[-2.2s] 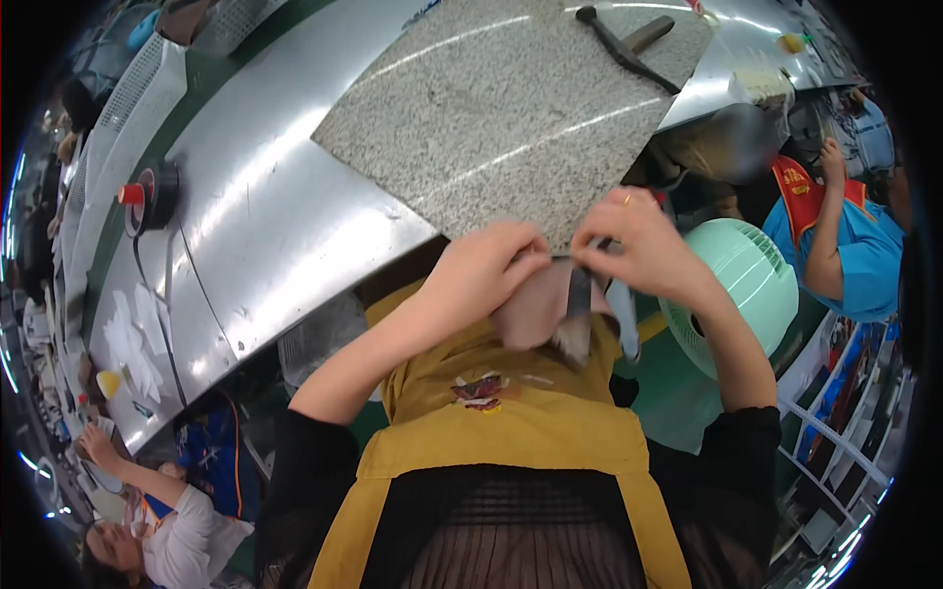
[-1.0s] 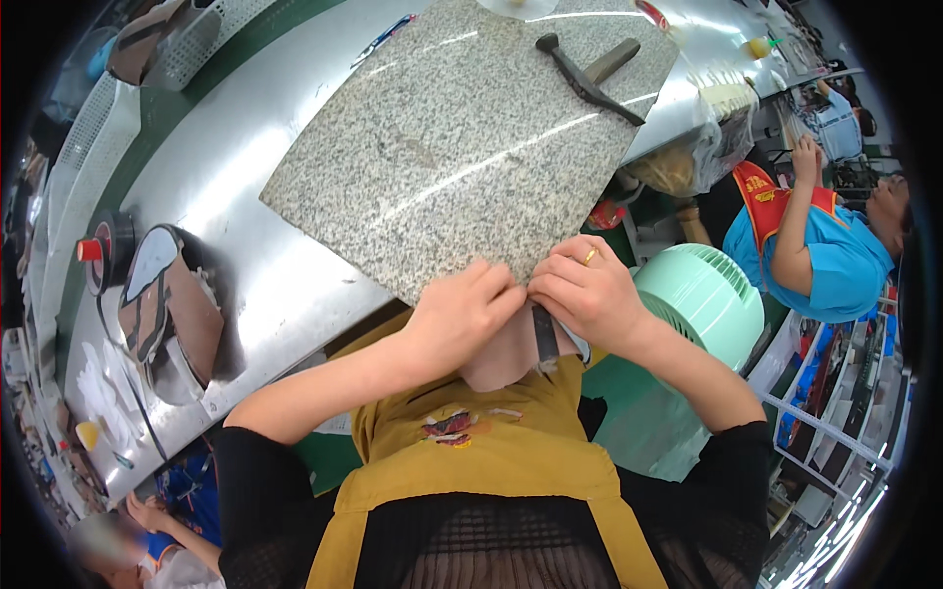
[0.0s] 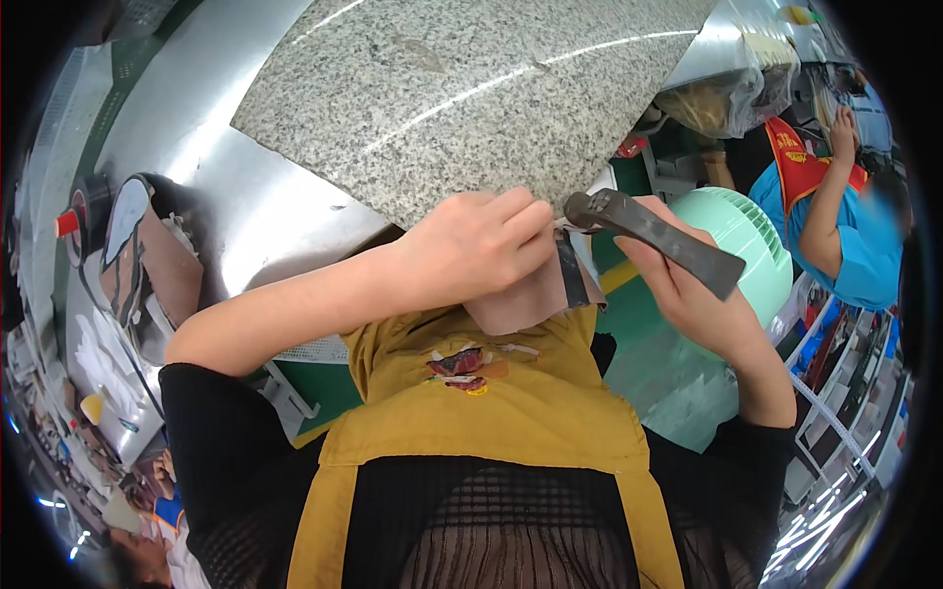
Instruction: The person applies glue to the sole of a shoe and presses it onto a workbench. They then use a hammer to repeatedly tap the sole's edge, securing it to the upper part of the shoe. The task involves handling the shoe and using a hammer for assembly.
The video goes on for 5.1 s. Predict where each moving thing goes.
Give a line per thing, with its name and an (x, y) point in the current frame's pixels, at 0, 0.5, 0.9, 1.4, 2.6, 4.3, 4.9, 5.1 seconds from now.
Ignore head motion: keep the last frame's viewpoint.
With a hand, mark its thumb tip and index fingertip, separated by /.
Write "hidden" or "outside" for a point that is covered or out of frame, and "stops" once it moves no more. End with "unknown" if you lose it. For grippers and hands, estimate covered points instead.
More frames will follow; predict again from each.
cobbler's hammer with wooden handle: (648, 234) (645, 251) (618, 270) (637, 245) (580, 282) (591, 267) (558, 275) (575, 270)
pinkish-brown shoe upper with black tape: (533, 286) (532, 287) (531, 283) (532, 286) (515, 288) (519, 284) (508, 292) (514, 287)
left hand: (513, 250)/(546, 228) (507, 248)/(531, 233) (501, 240)/(525, 223) (497, 248)/(520, 234) (478, 248)/(496, 234) (448, 258)/(465, 247) (447, 260)/(457, 242) (445, 262)/(458, 251)
right hand: (630, 241)/(619, 217) (620, 267)/(611, 227) (603, 268)/(593, 237) (615, 273)/(605, 233) (581, 299)/(563, 244) (570, 300)/(548, 244) (550, 305)/(536, 260) (552, 293)/(530, 250)

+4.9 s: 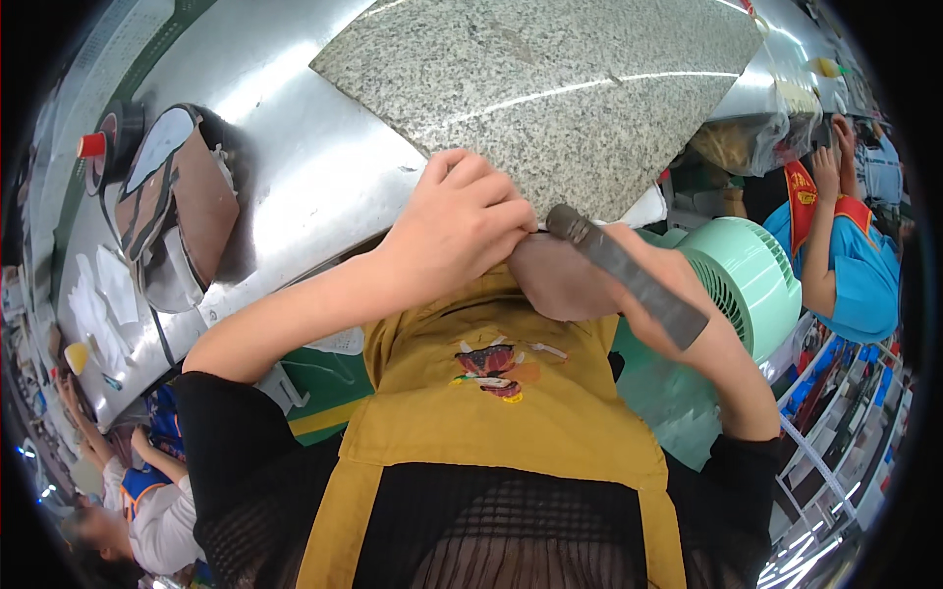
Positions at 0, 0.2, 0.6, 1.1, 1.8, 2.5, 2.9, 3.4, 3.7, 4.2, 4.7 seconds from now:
cobbler's hammer with wooden handle: (619, 265) (642, 257) (644, 258) (625, 141) (620, 122) (620, 122) (603, 112) (669, 263) (655, 270) (643, 279) (651, 266)
pinkish-brown shoe upper with black tape: (563, 280) (570, 275) (573, 275) (581, 280) (587, 336) (577, 278) (589, 277) (583, 283) (572, 279) stops
left hand: (506, 242)/(521, 225) (504, 243)/(521, 233) (504, 242)/(521, 233) (510, 243)/(517, 231) (546, 307)/(545, 282) (560, 236)/(570, 220) (551, 243)/(577, 234) (543, 246)/(569, 237) (535, 243)/(562, 228) (541, 240)/(559, 233) (526, 248)/(551, 236)
right hand: (603, 296)/(597, 250) (613, 280)/(599, 237) (604, 296)/(598, 241) (624, 154)/(626, 120) (602, 313)/(595, 297) (595, 242)/(605, 222) (601, 126)/(613, 97) (654, 278)/(643, 257) (639, 285)/(630, 242) (635, 306)/(631, 246) (635, 297)/(623, 244)

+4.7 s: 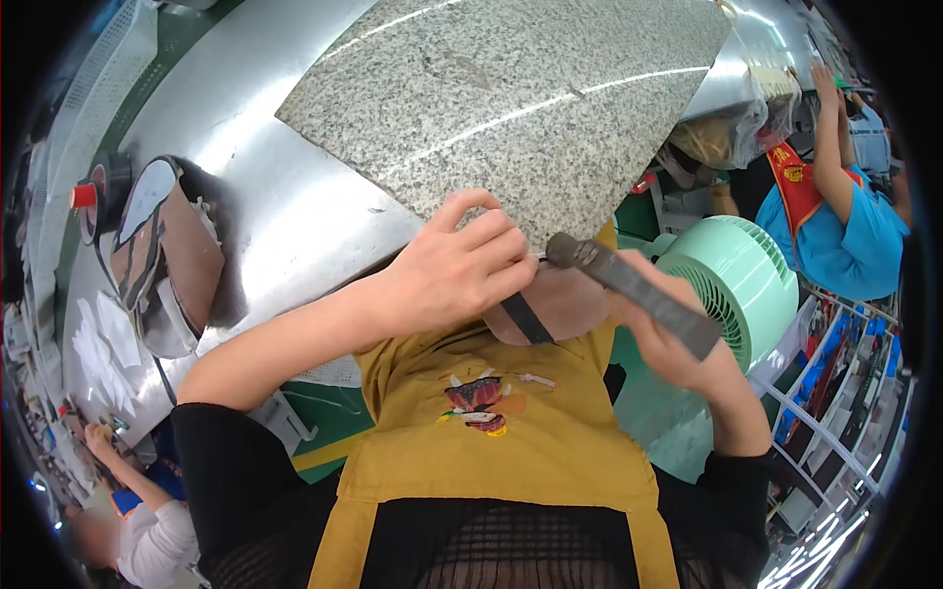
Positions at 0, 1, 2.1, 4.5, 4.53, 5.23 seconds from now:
cobbler's hammer with wooden handle: (628, 283) (614, 283) (587, 304) (608, 300) (578, 316) (627, 268)
pinkish-brown shoe upper with black tape: (548, 305) (540, 307) (528, 308) (530, 306) (519, 314) (523, 354)
left hand: (501, 276)/(525, 261) (490, 274)/(512, 266) (479, 271)/(494, 264) (482, 282)/(504, 269) (483, 281)/(504, 267) (513, 327)/(514, 311)
right hand: (616, 315)/(598, 262) (602, 306)/(585, 276) (576, 326)/(561, 275) (578, 322)/(573, 286) (572, 323)/(567, 289) (580, 308)/(579, 277)

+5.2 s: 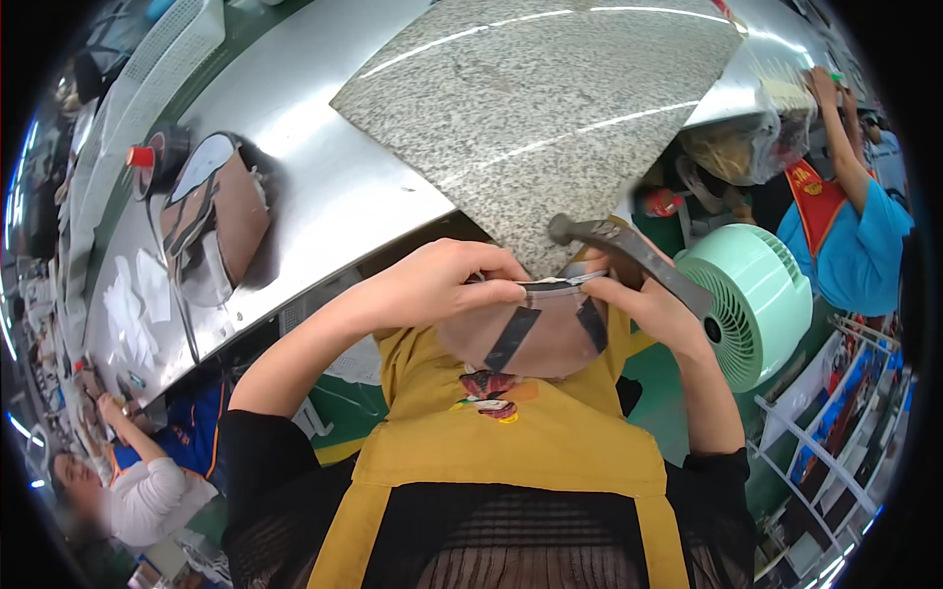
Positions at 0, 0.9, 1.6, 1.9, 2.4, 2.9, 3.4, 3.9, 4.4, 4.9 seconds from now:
cobbler's hammer with wooden handle: (628, 247) (650, 247) (655, 240) (646, 253) (631, 266) (633, 254) (642, 238) (601, 278) (593, 281) (596, 257)
pinkish-brown shoe upper with black tape: (530, 327) (557, 278) (553, 284) (554, 286) (542, 285) (542, 283) (541, 278) (530, 286) stops
left hand: (521, 298)/(523, 286) (550, 236)/(552, 228) (533, 255)/(559, 241) (538, 253)/(551, 243) (528, 247)/(548, 235) (517, 249)/(539, 239) (510, 247)/(531, 241) (503, 250)/(524, 238) (499, 249)/(517, 237) (492, 253)/(512, 240)
right hand: (585, 287)/(586, 259) (627, 260)/(623, 233) (621, 259)/(616, 224) (619, 275)/(618, 242) (615, 274)/(607, 244) (612, 271)/(602, 235) (604, 273)/(599, 233) (593, 284)/(582, 246) (582, 295)/(573, 247) (575, 285)/(561, 238)

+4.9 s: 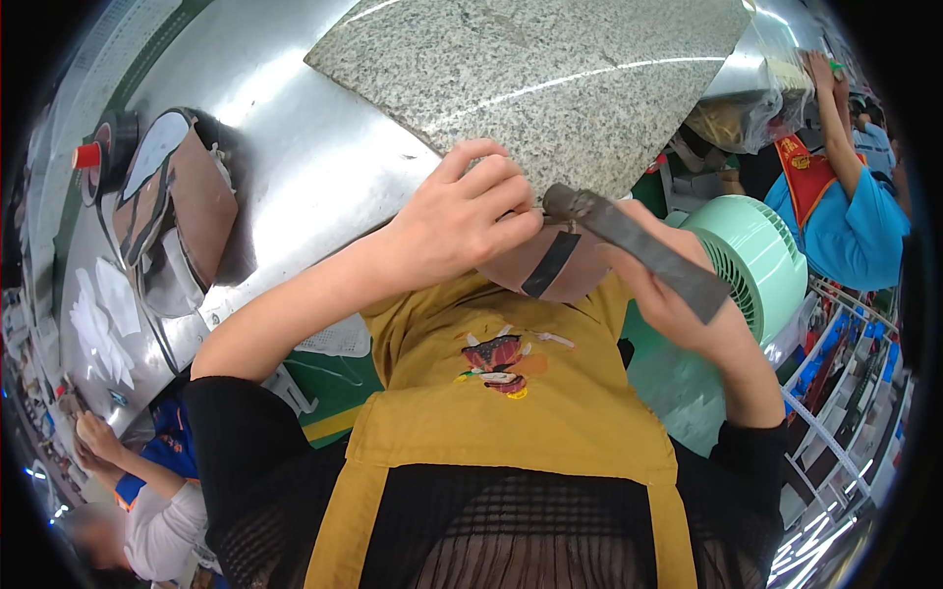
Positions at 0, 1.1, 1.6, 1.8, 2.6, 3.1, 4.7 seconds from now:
cobbler's hammer with wooden handle: (631, 240) (667, 233) (690, 198) (666, 256) (650, 260) (666, 244) (671, 255)
pinkish-brown shoe upper with black tape: (548, 265) (558, 302) (579, 261) (573, 268) stops
left hand: (505, 227)/(529, 214) (585, 253)/(578, 254) (566, 222)/(572, 214) (553, 233)/(574, 220) (540, 236)/(562, 221) (530, 243)/(554, 229) (539, 240)/(548, 236)
right hand: (606, 268)/(595, 218) (623, 262)/(627, 230) (658, 219)/(665, 190) (645, 273)/(639, 236) (629, 281)/(625, 230) (639, 273)/(625, 229) (642, 266)/(631, 238)

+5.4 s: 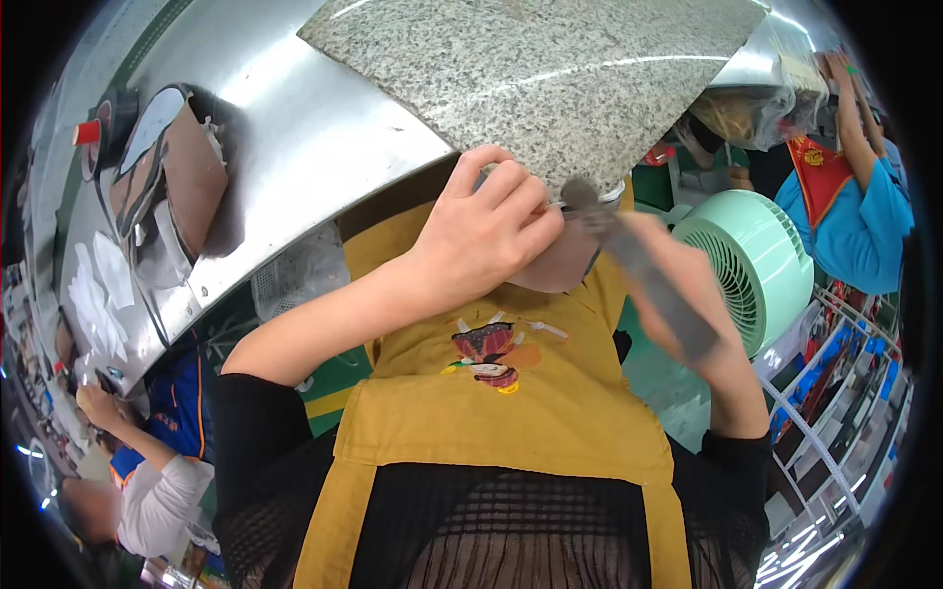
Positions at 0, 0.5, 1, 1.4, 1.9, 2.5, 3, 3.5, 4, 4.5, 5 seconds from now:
cobbler's hammer with wooden handle: (637, 265) (618, 262) (657, 246) (632, 259) (639, 248) (631, 254) (618, 236) (646, 270) (653, 230) stops
pinkish-brown shoe upper with black tape: (560, 256) (548, 257) (563, 257) (558, 262) (557, 259) (554, 259) (533, 298) (533, 313) (499, 320) (517, 321) (528, 293)
left hand: (525, 217)/(548, 217) (520, 222)/(534, 212) (544, 213)/(550, 207) (529, 226)/(546, 216) (526, 221)/(534, 214) (529, 220)/(537, 216) (512, 269)/(532, 253) (492, 275)/(515, 262) (514, 295)/(489, 285) (506, 315)/(508, 289) (551, 246)/(542, 236)
right hand: (611, 269)/(607, 219) (608, 268)/(596, 223) (637, 249)/(629, 230) (626, 253)/(614, 228) (620, 259)/(611, 227) (613, 256)/(601, 237) (568, 271)/(574, 234) (595, 297)/(605, 266) (595, 255)/(609, 232) (594, 250)/(613, 230) (606, 245)/(624, 222)

